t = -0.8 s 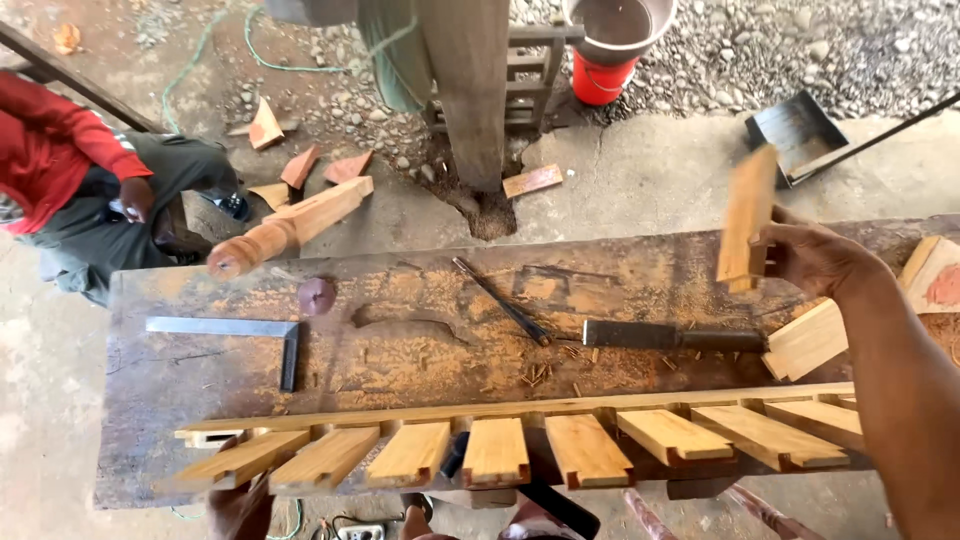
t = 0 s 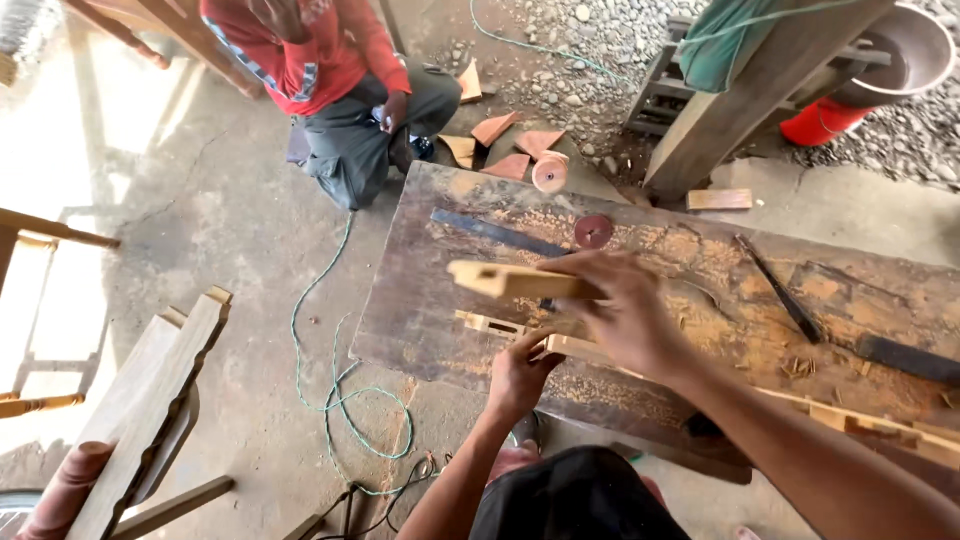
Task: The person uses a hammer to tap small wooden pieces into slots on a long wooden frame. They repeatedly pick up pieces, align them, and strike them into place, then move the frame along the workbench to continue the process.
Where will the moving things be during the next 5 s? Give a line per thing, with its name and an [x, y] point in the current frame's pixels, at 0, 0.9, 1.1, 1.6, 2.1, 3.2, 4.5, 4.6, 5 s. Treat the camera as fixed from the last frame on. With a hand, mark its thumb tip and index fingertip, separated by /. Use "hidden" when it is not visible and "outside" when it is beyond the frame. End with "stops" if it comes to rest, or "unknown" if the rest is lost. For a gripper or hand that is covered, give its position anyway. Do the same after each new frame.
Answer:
short wooden slat with tenon: [522, 280] [465, 307] [460, 305] [475, 321] [483, 336] [478, 329] [449, 312] stops
long wooden frame with slats: [818, 413] [744, 390] [744, 390] [741, 385] [752, 390] [871, 460] [951, 480] [955, 481] [959, 473]
left hand: [561, 356]/[555, 328] [461, 292]/[436, 282] [461, 292]/[435, 283] [508, 328]/[470, 301] [524, 346]/[486, 316] [534, 360]/[476, 319] [750, 472]/[754, 422] [751, 473]/[753, 420] [750, 462]/[744, 405]
right hand: [561, 303]/[546, 276] [527, 304]/[564, 242] [527, 304]/[564, 243] [529, 303]/[568, 244] [526, 296]/[565, 240] [781, 447]/[809, 436] [814, 468]/[855, 453] [832, 473]/[879, 459] [869, 471]/[924, 462]

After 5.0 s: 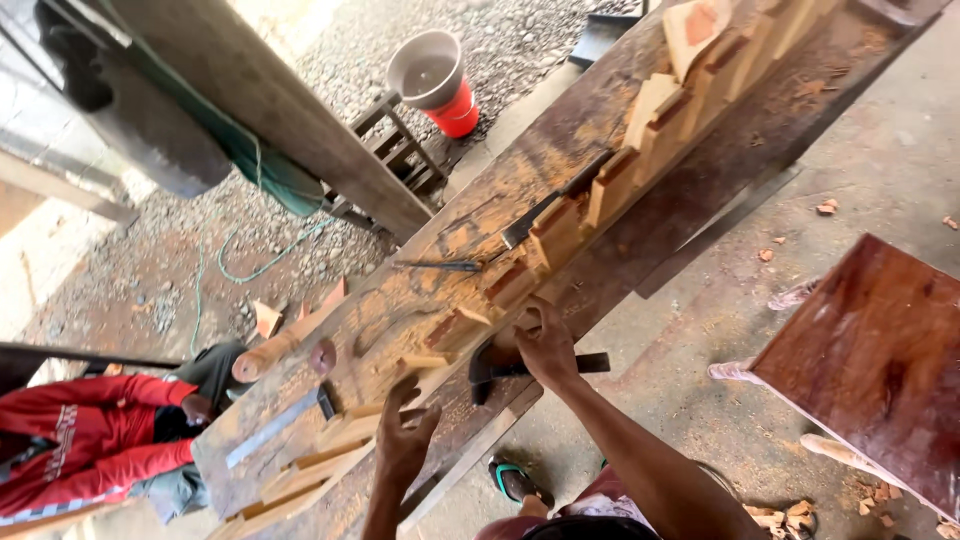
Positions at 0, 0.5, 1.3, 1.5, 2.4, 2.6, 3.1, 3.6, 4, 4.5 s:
long wooden frame with slats: [518, 288] [547, 249] [559, 247] stops
left hand: [437, 409]/[412, 379] [437, 410]/[404, 384] [441, 404]/[410, 382] [449, 404]/[417, 384] [501, 447]/[492, 432] [523, 488]/[511, 471] [498, 533]/[486, 528] outside outside outside
right hand: [514, 328]/[532, 290] [567, 241]/[622, 188] [684, 195]/[732, 149] [626, 234]/[668, 183] [619, 368]/[642, 329] [600, 394]/[602, 355] [537, 425]/[520, 400] [495, 478]/[469, 473] [506, 527]/[482, 532] outside

